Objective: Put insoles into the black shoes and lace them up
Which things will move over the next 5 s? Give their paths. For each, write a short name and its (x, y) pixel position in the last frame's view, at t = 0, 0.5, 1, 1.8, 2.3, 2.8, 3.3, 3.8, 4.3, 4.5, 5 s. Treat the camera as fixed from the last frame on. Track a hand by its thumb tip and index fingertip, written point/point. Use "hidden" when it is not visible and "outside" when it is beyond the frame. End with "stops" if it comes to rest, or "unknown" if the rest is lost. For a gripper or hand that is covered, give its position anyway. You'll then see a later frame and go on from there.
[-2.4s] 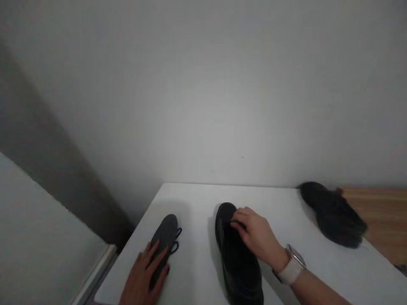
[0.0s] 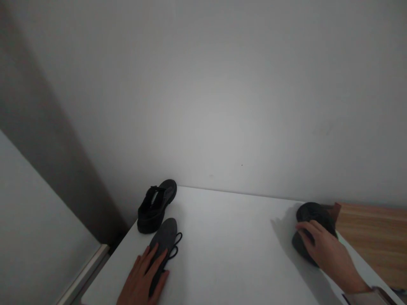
black shoe: (313, 230) (275, 241) (226, 255) (228, 262) stops
black shoelace: hidden hidden (226, 255) (234, 268) (226, 260) (226, 258) (225, 256) stops
left hand: (162, 270)/(167, 251) (192, 275)/(196, 255) (211, 272)/(223, 261) (214, 267)/(221, 269) (218, 282)/(223, 282) unknown

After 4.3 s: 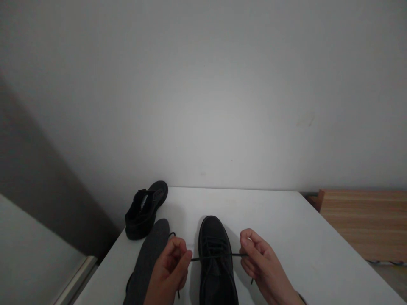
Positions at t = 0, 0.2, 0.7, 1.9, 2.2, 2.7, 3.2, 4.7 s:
left hand: (190, 246)/(185, 257) (185, 243)/(188, 255) (203, 254)/(205, 255) (196, 244)/(190, 251) (191, 244)/(185, 253) (169, 241)/(169, 248) (193, 244)/(195, 245) (203, 250)/(204, 246)
right hand: (243, 236)/(243, 248) (244, 238)/(240, 249) (222, 254)/(227, 258) (231, 240)/(232, 248) (238, 233)/(239, 244) (256, 227)/(256, 236) (228, 246)/(230, 252) (226, 246)/(227, 244)

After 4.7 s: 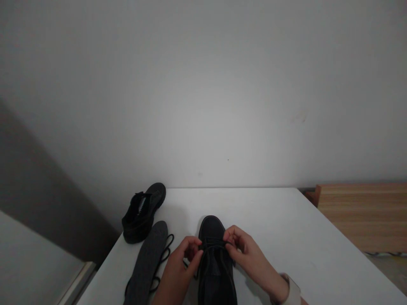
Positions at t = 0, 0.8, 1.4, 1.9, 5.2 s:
black shoelace: (214, 246) (220, 245) (230, 235) (228, 239) (285, 204)
left hand: (202, 251)/(203, 247) (200, 250)/(198, 259) (194, 244)/(190, 240) (160, 242)/(156, 241) (204, 241)/(206, 235)
right hand: (225, 246)/(225, 243) (244, 234)/(239, 233) (280, 215)/(278, 215) (294, 225)/(289, 221) outside/(396, 205)

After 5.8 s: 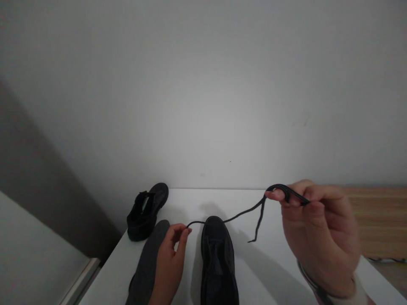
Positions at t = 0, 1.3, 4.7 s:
black shoelace: (258, 206) (156, 257) (153, 261)
left hand: (188, 230)/(189, 230) (155, 226)/(157, 237) (227, 292)/(223, 297)
right hand: (311, 201)/(310, 202) (233, 235)/(233, 245) (222, 227)/(220, 231)

